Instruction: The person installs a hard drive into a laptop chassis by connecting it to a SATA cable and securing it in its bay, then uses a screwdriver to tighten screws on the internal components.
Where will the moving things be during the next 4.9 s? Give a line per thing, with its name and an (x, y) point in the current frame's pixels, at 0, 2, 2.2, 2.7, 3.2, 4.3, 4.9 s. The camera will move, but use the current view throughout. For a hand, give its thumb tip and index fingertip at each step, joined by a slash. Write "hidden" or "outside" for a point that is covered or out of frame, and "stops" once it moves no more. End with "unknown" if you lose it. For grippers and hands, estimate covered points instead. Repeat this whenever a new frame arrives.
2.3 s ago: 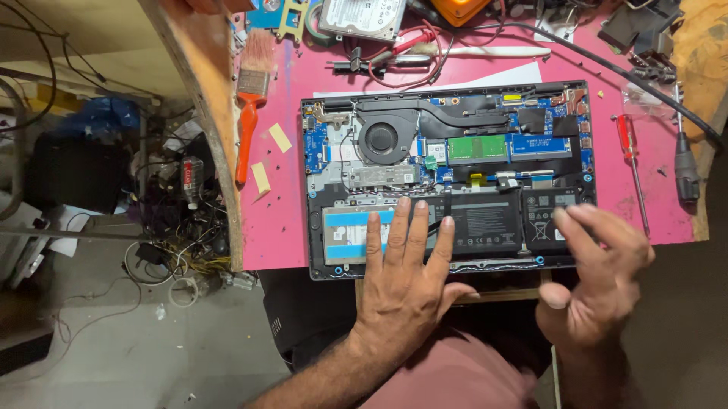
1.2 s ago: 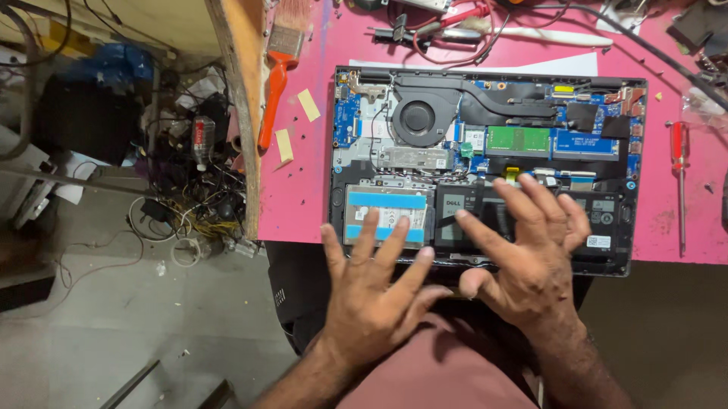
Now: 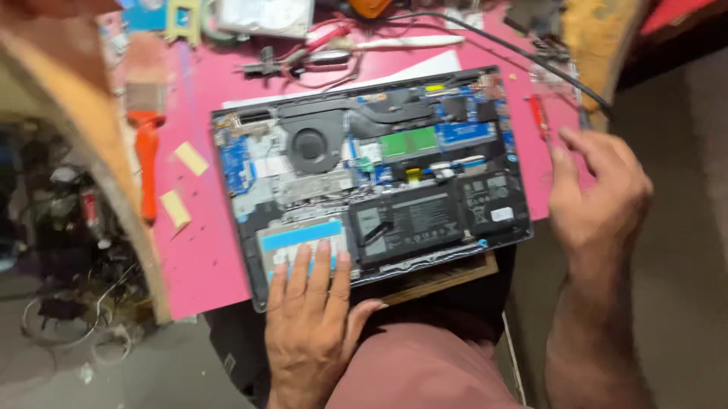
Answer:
red-handled screwdriver: (544, 130) (537, 272) (473, 308) (410, 320) (393, 312) (381, 321) (371, 296)
tiny black screw: hidden hidden hidden (357, 342) (346, 329) (352, 317) (335, 301)
left hand: (378, 301)/(341, 254) (262, 308)/(258, 307) (333, 354)/(323, 357) (346, 345)/(328, 329) (341, 341)/(313, 331) (348, 324)/(329, 312) (333, 308)/(321, 297)
right hand: (555, 154)/(561, 140) (611, 232)/(607, 202) (551, 276)/(554, 235) (486, 290)/(510, 259) (467, 287)/(498, 250) (444, 286)/(470, 250) (423, 270)/(451, 236)

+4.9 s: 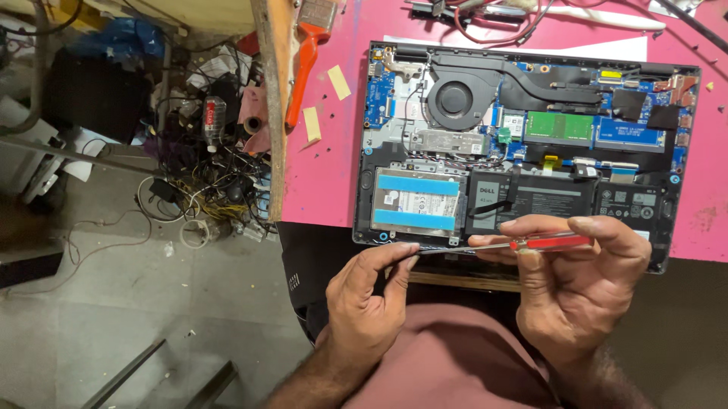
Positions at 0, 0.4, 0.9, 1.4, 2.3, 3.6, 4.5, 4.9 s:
red-handled screwdriver: (510, 245) (485, 260) (462, 251) (437, 253) (429, 236) (403, 249) (406, 254) (387, 265)
tiny black screw: (417, 253) (401, 262) (396, 240) hidden hidden hidden hidden hidden
left hand: (412, 261)/(407, 245) (395, 268)/(386, 252) (394, 248)/(382, 236) (393, 241)/(375, 232) (402, 244)/(367, 227) (403, 248)/(371, 224) (403, 278)/(377, 248) (407, 244)/(406, 242)
right hand: (524, 252)/(576, 223) (504, 264)/(553, 237) (480, 254)/(522, 225) (452, 257)/(478, 239) (447, 240)/(464, 204) (414, 245)/(406, 219) (410, 259)/(364, 193) (417, 271)/(351, 217)

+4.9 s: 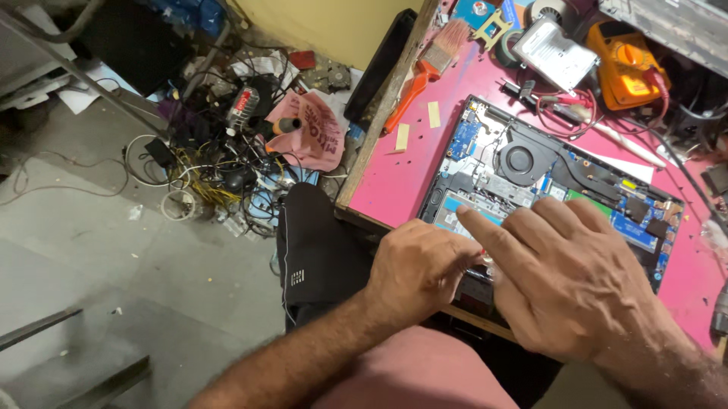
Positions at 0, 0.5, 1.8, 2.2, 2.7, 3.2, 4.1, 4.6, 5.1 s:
red-handled screwdriver: (483, 256) hidden (507, 267) (505, 264) (564, 335) (605, 383) (575, 350) (528, 336) (524, 335)
left hand: (472, 256)/(478, 252) (442, 271)/(479, 250) (389, 208)/(385, 200) (413, 182)/(411, 167) (425, 170)/(419, 170) (424, 170)/(419, 164) (456, 292)/(459, 283) (443, 299)/(438, 292) (442, 295)/(434, 298)
right hand: (501, 270)/(475, 207) (487, 280)/(480, 205) (514, 268)/(479, 205) (515, 267)/(482, 208) (525, 289)/(519, 225) (663, 395)/(664, 359) (607, 375)/(597, 355) (550, 357)/(550, 337) (543, 356)/(544, 333)

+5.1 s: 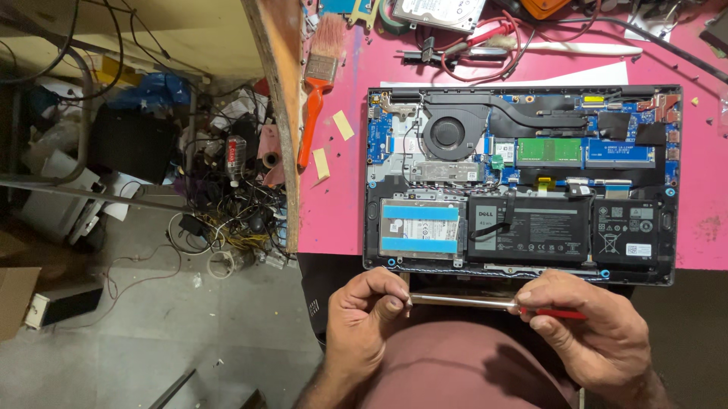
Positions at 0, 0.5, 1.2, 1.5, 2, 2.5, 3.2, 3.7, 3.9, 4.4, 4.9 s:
red-handled screwdriver: (507, 306) (511, 304) (581, 274) (565, 287) (502, 305) (499, 301) (520, 295) (555, 251) (550, 236) (524, 227) (502, 218)
tiny black screw: (407, 298) (412, 291) (496, 226) (467, 241) (398, 272) (399, 268) (428, 264) (468, 220) (481, 202) hidden hidden
left hand: (399, 302)/(403, 301) (376, 293)/(387, 298) (450, 265)/(438, 252) (412, 256)/(413, 258) (366, 259)/(385, 261) (380, 265)/(394, 263) (415, 260)/(414, 256) (456, 229)/(461, 211) (450, 218)/(466, 195) (457, 219)/(458, 192) (458, 222)/(451, 191)
right hand: (535, 322)/(527, 297) (535, 320)/(528, 296) (601, 287)/(610, 278) (582, 298)/(608, 281) (515, 316)/(524, 297) (512, 313)/(519, 299) (536, 310)/(542, 292) (572, 263)/(577, 247) (556, 248)/(569, 231) (521, 241)/(533, 225) (503, 234)/(509, 218)

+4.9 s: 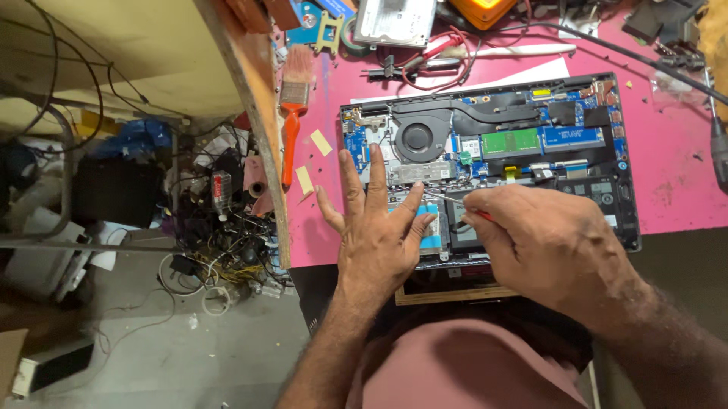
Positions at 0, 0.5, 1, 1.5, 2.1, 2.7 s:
left hand: (432, 218)/(423, 191) (428, 221)/(407, 183) (427, 219)/(409, 187) stops
right hand: (469, 220)/(472, 205) (486, 222)/(487, 204) (479, 215)/(480, 198) (474, 213)/(475, 196) stops

